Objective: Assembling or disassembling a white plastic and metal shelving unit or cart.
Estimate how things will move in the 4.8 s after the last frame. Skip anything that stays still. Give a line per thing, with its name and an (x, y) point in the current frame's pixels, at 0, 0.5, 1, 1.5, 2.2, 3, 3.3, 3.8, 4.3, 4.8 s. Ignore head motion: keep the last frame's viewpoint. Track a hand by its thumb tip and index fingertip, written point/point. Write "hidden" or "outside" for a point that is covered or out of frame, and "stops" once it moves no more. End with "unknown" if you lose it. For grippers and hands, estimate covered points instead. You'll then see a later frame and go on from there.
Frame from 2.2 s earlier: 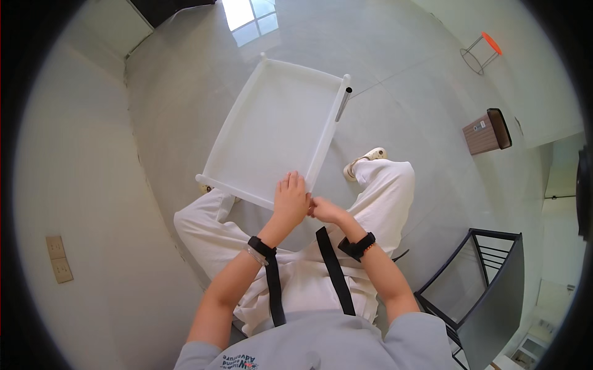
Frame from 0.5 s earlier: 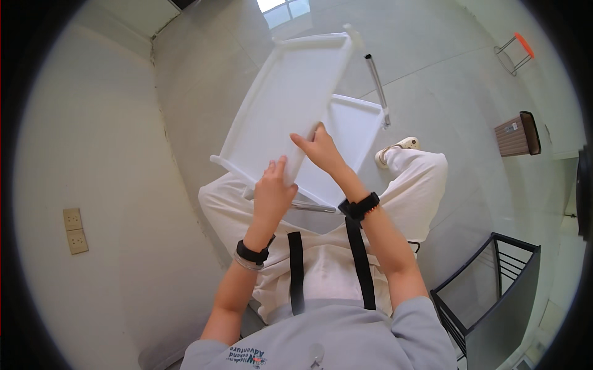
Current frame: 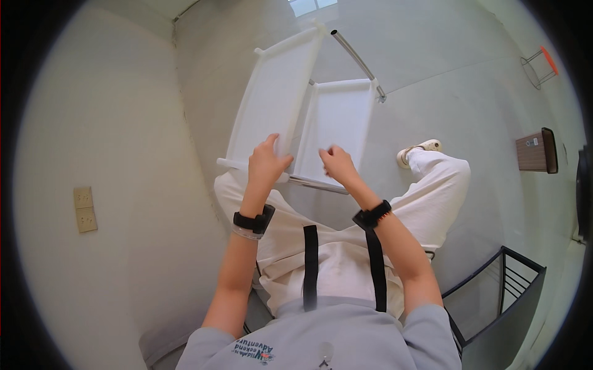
white plastic shelf tray: (273, 104) (274, 103) (279, 101) (316, 166) (321, 161) (314, 157) (314, 158) (304, 153) (305, 164) (305, 167)
white cart base with metal legs and casters: (335, 129) (338, 133) (356, 107) (359, 98) (357, 93) (375, 104) (376, 105) (358, 106) (356, 116) (357, 118)
chrome metal tube: hidden hidden (324, 182) (405, 145) (389, 144) (372, 144) (372, 145) (369, 148) (364, 167) (364, 166)
left hand: (289, 157)/(276, 134) (302, 151)/(304, 136) (329, 144)/(321, 145) (363, 181)/(361, 180) (360, 185)/(369, 179) (359, 183)/(364, 179) (360, 182)/(362, 182) (362, 174)/(365, 175) (371, 194)/(372, 195) (370, 199)/(375, 196)
right hand: (317, 150)/(324, 158) (326, 172)/(315, 177) (360, 148)/(357, 152) (379, 144)/(382, 147) (390, 133)/(396, 141) (387, 130)/(396, 133) (387, 131)/(396, 130) (389, 124)/(411, 109) (401, 145)/(413, 126) (401, 144)/(412, 124)

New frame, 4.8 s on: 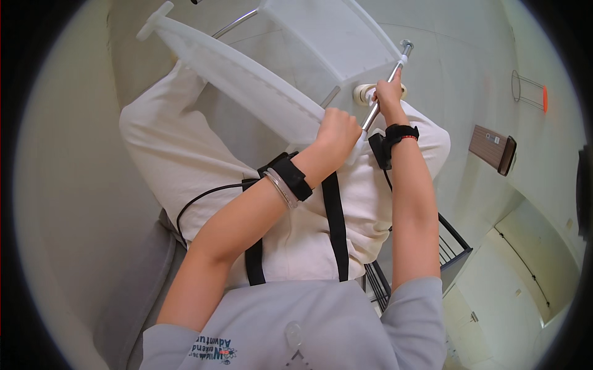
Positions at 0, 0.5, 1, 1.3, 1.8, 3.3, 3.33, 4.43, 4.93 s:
white plastic shelf tray: (250, 85) (245, 88) (243, 85) (246, 82) (232, 66) (202, 62) (203, 61) (203, 48) (207, 57)
white cart base with metal legs and casters: (332, 35) (331, 33) (331, 31) (336, 26) stops
chrome metal tube: (329, 98) (329, 98) (331, 97) (333, 101) (327, 95) (320, 79) (325, 77) (296, 85) (309, 104)
left hand: (334, 145)/(341, 143) (336, 141)/(339, 142) (335, 138)/(339, 140) (323, 147)/(327, 146) (282, 110)/(286, 111) (177, 78)/(178, 68) (179, 80)/(181, 70) (181, 97)/(168, 89) (232, 95)/(208, 95)
right hand: (382, 86)/(400, 70) (380, 84)/(399, 68) (380, 81)/(399, 66) (389, 73)/(407, 57) (379, 68)/(402, 57) (378, 94)/(388, 89) (378, 93)/(386, 88) (273, 101)/(284, 94) (289, 116)/(295, 109)

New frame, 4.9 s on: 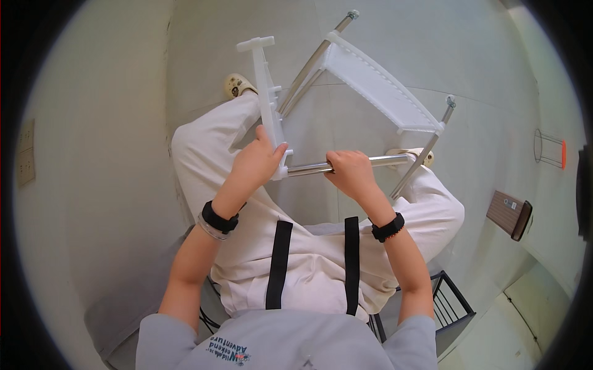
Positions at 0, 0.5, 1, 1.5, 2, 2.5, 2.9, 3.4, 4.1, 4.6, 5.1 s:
white plastic shelf tray: (267, 104) (267, 109) (268, 108) (274, 106) (273, 104) (270, 107) (259, 116) (256, 118) (257, 115) stops
chrome metal tube: (347, 165) (335, 179) (336, 178) (349, 172) (350, 165) (343, 168) (331, 162) (322, 177) (326, 168) (331, 168) (333, 170)
left hand: (283, 144)/(261, 138) (274, 142)/(250, 129) (274, 121)/(250, 100) (287, 119)/(269, 103) (280, 118)/(267, 104) (273, 117)/(259, 103) (255, 121)/(239, 108) (250, 121)/(236, 106) (251, 121)/(238, 106) (257, 120)/(244, 107) (257, 120)/(244, 106)
right hand: (328, 172)/(335, 167) (311, 186)/(320, 179) (278, 188)/(287, 177) (301, 177)/(306, 176) (305, 166)/(310, 169) (315, 166)/(321, 169) (301, 167)/(306, 167) (291, 174)/(296, 177) (299, 169)/(301, 171) (301, 171)/(306, 169) (303, 173)/(307, 170)

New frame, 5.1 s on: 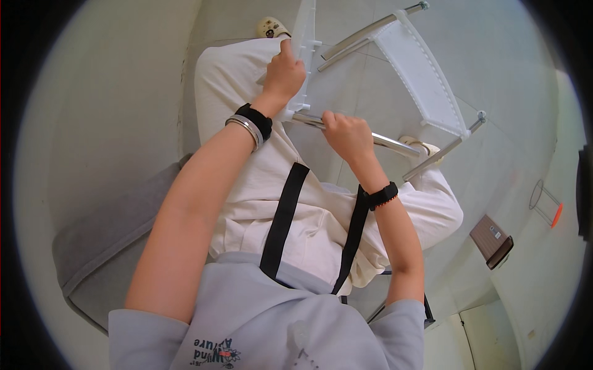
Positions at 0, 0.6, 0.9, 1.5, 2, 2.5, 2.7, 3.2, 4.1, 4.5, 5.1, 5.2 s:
white plastic shelf tray: (302, 54) (312, 46) (318, 45) (294, 45) (296, 46) stops
chrome metal tube: (358, 133) (366, 135) (370, 138) (356, 126) (342, 134) (340, 139) (342, 129) (342, 131) (341, 138) (339, 134) (345, 135) (345, 135)
left hand: (298, 61)/(289, 44) (310, 63)/(303, 49) (318, 65)/(311, 50) (292, 59)/(284, 47) (287, 58)/(278, 45) (291, 60)/(284, 44) (288, 59)/(278, 43) (287, 58)/(278, 41) (293, 59)/(284, 41) (286, 58)/(277, 41) (291, 58)/(282, 43) (291, 58)/(282, 43)
right hand: (327, 127)/(333, 124) (338, 126)/(345, 128) (343, 130)/(349, 132) (324, 120)/(331, 121) (308, 125)/(316, 124) (308, 132)/(317, 131) (310, 127)/(317, 126) (326, 125)/(328, 124) (352, 150)/(359, 151) (377, 147)/(381, 148) (376, 150)/(384, 150) (374, 154)/(384, 152)

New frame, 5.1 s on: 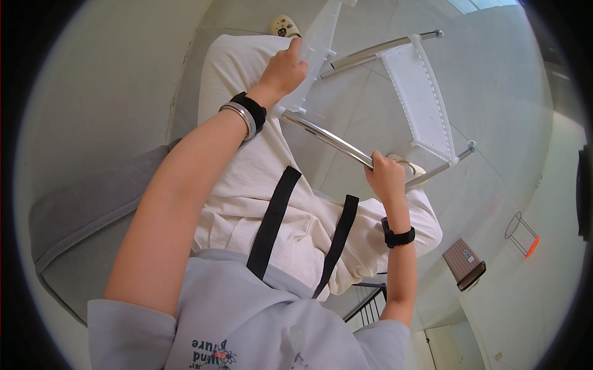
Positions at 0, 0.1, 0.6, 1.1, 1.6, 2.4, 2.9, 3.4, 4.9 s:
white plastic shelf tray: (313, 54) (313, 53) (315, 52) (323, 62) (317, 61) (315, 57) (335, 2) (558, 133) (243, 328)
chrome metal tube: (340, 145) (340, 146) (490, 217) hidden hidden hidden hidden hidden hidden
left hand: (304, 61)/(297, 44) (303, 61)/(298, 44) (301, 64)/(297, 44) (316, 82)/(312, 59) (308, 75)/(303, 54) (302, 68)/(297, 55) (321, 20)/(315, 2) (413, 113)/(444, 106) (424, 191)/(436, 192)
right hand: (368, 164)/(376, 165) (366, 168)/(375, 168) (460, 229)/(456, 238) (355, 330)/(355, 328) (325, 326)/(328, 323) (419, 227)/(424, 224) (410, 262)/(415, 259) (466, 289)/(471, 259) (236, 324)/(234, 323)

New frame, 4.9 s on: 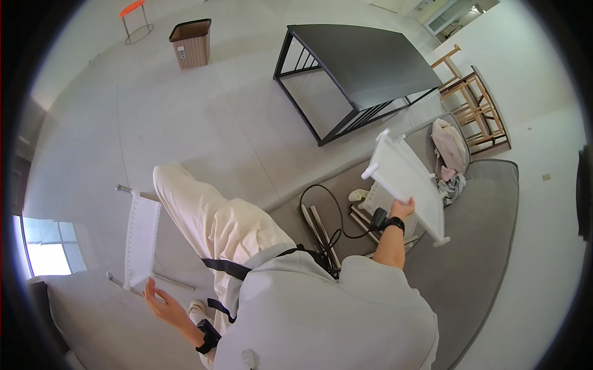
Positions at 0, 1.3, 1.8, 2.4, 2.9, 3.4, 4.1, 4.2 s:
white cart base with metal legs and casters: (142, 240) (142, 240) (142, 240) (141, 237) (144, 247) (125, 240) (146, 268) (146, 271)
left hand: (153, 290)/(148, 281) (176, 315)/(170, 312) (172, 330)/(168, 328) (169, 298)/(166, 297) (174, 282)/(172, 280) (173, 296)/(170, 294) (168, 305)/(158, 310) (163, 298)/(153, 304)
right hand: (405, 197)/(407, 195) (252, 18)/(253, 13) (48, 175)/(51, 182) (158, 202)/(158, 194) (168, 217)/(171, 215) (144, 241)/(143, 233) (184, 260)/(178, 257) (190, 262)/(183, 259)

